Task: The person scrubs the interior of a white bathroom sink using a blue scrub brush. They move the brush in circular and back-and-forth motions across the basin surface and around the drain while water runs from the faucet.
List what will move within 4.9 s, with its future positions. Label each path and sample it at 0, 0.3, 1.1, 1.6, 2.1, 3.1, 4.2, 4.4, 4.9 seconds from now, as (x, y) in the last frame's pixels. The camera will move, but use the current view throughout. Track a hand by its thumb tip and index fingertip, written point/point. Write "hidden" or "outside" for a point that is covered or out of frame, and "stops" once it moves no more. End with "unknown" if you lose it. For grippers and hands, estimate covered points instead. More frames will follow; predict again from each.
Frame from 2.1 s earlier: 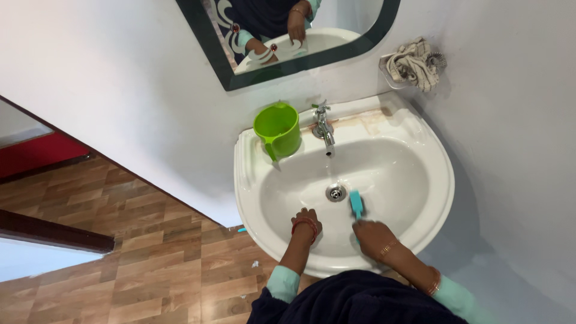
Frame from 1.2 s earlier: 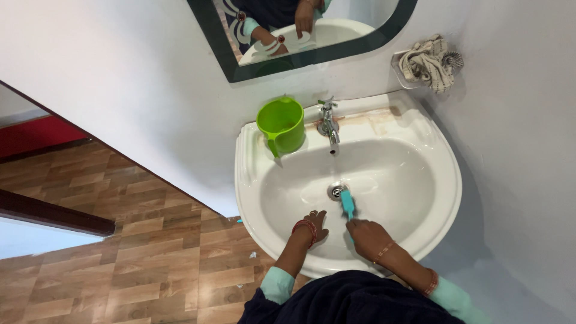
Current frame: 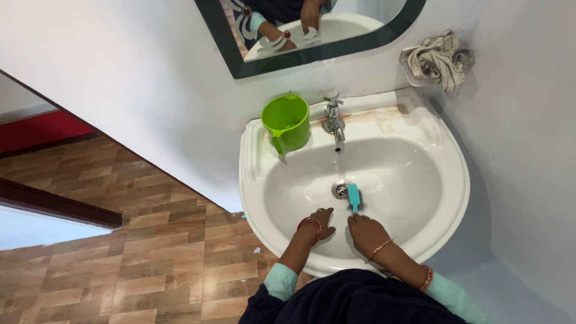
turquoise scrub brush: (355, 208) (352, 201) (355, 199) (361, 207) (345, 213) (344, 199) (363, 194) (356, 194) (343, 197)
left hand: (334, 230)/(331, 208) (335, 228)/(330, 205) (334, 226)/(330, 203) (335, 225)/(330, 201) (335, 223)/(329, 200) (335, 221)/(332, 201) (333, 219)/(326, 197) (335, 221)/(328, 199) (344, 229)/(348, 203)
right hand: (356, 229)/(351, 220) (353, 228)/(348, 219) (353, 226)/(350, 218) (358, 232)/(355, 225) (355, 238)/(347, 226) (353, 224)/(348, 213) (370, 230)/(362, 206) (352, 229)/(357, 199) (352, 213)/(355, 208)

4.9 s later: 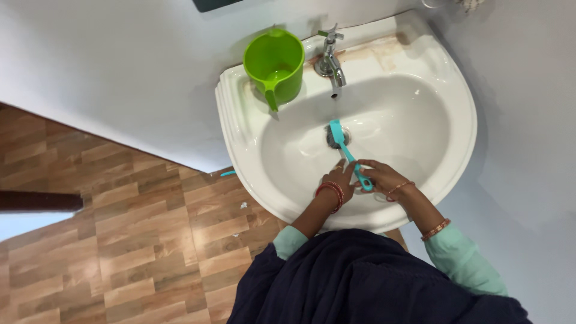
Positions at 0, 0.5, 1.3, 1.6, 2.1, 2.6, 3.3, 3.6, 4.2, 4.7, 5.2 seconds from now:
turquoise scrub brush: (347, 154) (363, 126) (372, 121) (371, 121) (369, 115) (367, 112) (370, 109) (371, 116) (376, 123) (372, 113) (375, 124)
left hand: (353, 187)/(352, 160) (354, 184)/(348, 157) (345, 168)/(329, 149) (356, 176)/(344, 154) (357, 178)/(346, 156) (357, 178)/(346, 156) (357, 179)/(345, 157) (357, 180)/(345, 157) (355, 177)/(342, 154) stops
right hand: (361, 170)/(359, 163) (391, 148)/(387, 134) (402, 130)/(388, 121) (404, 131)/(387, 121) (405, 128)/(388, 118) (403, 127)/(388, 116) (406, 126)/(392, 115) (405, 128)/(390, 119) (405, 131)/(390, 122) (407, 127)/(392, 118) (402, 130)/(388, 122)

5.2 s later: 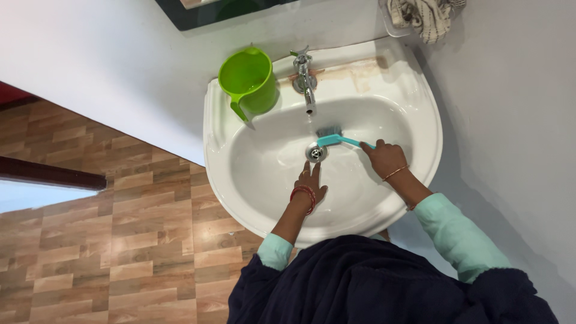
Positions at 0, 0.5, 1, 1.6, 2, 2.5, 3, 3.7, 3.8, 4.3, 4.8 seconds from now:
turquoise scrub brush: (347, 141) (341, 129) (350, 141) (341, 131) (345, 134) (343, 129) (348, 138) (309, 181) (307, 181) (340, 181) (327, 201)
left hand: (326, 188)/(316, 162) (325, 190)/(316, 163) (325, 189)/(316, 163) (325, 190)/(317, 163) (326, 189)/(317, 162) (326, 189)/(316, 161) (326, 188)/(316, 161) (313, 191)/(321, 164) (311, 191)/(320, 169) (296, 181)/(299, 158) (292, 187)/(296, 168)
right hand: (374, 151)/(361, 141) (374, 149)/(360, 137) (375, 151)/(362, 141) (375, 147)/(360, 136) (377, 149)/(362, 138) (376, 147)/(361, 135) (376, 149)/(363, 138) (322, 209)/(316, 185) (321, 210)/(313, 186) (350, 215)/(339, 197) (351, 214)/(335, 203)

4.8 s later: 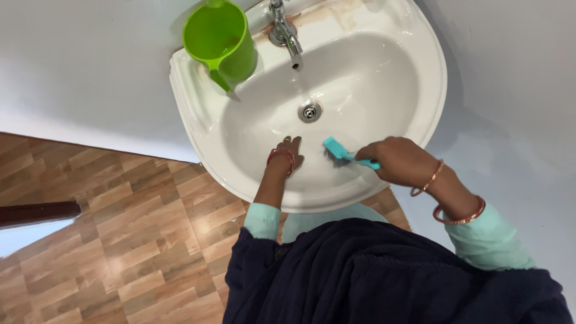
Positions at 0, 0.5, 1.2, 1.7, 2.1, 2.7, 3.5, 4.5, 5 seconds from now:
turquoise scrub brush: (351, 157) (350, 139) (331, 142) (323, 144) (312, 157) (305, 141) (307, 152) (318, 133) (330, 138)
left hand: (300, 158)/(298, 139) (297, 155)/(293, 136) (306, 165)/(306, 143) (310, 170)/(308, 149) (306, 164)/(303, 148) (297, 150)/(298, 131) (299, 155)/(297, 136) (306, 156)/(300, 135) (309, 163)/(304, 142)
right hand: (381, 164)/(360, 158) (364, 140)/(348, 136) (339, 140)/(330, 139) (334, 147)/(321, 144) (327, 167)/(314, 159) (319, 168)/(312, 155) (319, 180)/(314, 170) (323, 165)/(319, 153) (327, 167)/(324, 157)

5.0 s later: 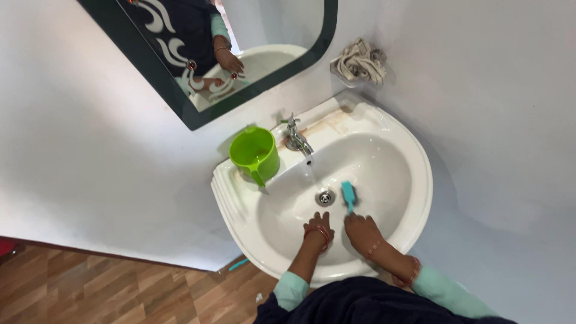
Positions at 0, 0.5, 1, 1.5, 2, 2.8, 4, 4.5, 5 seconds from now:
turquoise scrub brush: (350, 205) (349, 218) (362, 222) (356, 223) (359, 205) (360, 195) (357, 188) (363, 196) (355, 204)
left hand: (333, 232)/(326, 215) (339, 237)/(330, 216) (326, 218)/(315, 206) (330, 227)/(320, 219) (336, 226)/(325, 214) (339, 223)/(325, 210) (332, 222)/(326, 209) (337, 225)/(326, 212) (338, 225)/(327, 211)
right hand: (352, 230)/(348, 222) (357, 242)/(350, 233) (387, 235)/(375, 229) (380, 227)/(368, 225) (375, 217)/(368, 213) (372, 206)/(367, 202) (368, 208)/(363, 205) (375, 215)/(369, 210) (374, 218)/(365, 213)

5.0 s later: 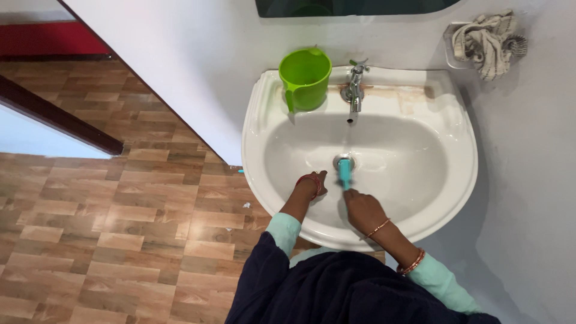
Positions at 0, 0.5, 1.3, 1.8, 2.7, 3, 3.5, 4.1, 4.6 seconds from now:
turquoise scrub brush: (347, 184) (341, 179) (345, 177) (342, 181) (344, 192) (344, 182) (339, 199) (328, 186) (354, 189)
left hand: (323, 192)/(324, 174) (325, 193)/(324, 173) (320, 195)/(321, 177) (326, 201)/(329, 176) (329, 207)/(328, 179) stops
right hand: (353, 207)/(349, 198) (353, 201)/(349, 193) (351, 201)/(346, 192) (345, 206)/(341, 197) (353, 219)/(346, 208) (347, 211)/(343, 198) (351, 225)/(344, 212) (340, 213)/(333, 199) (356, 216)/(350, 205)

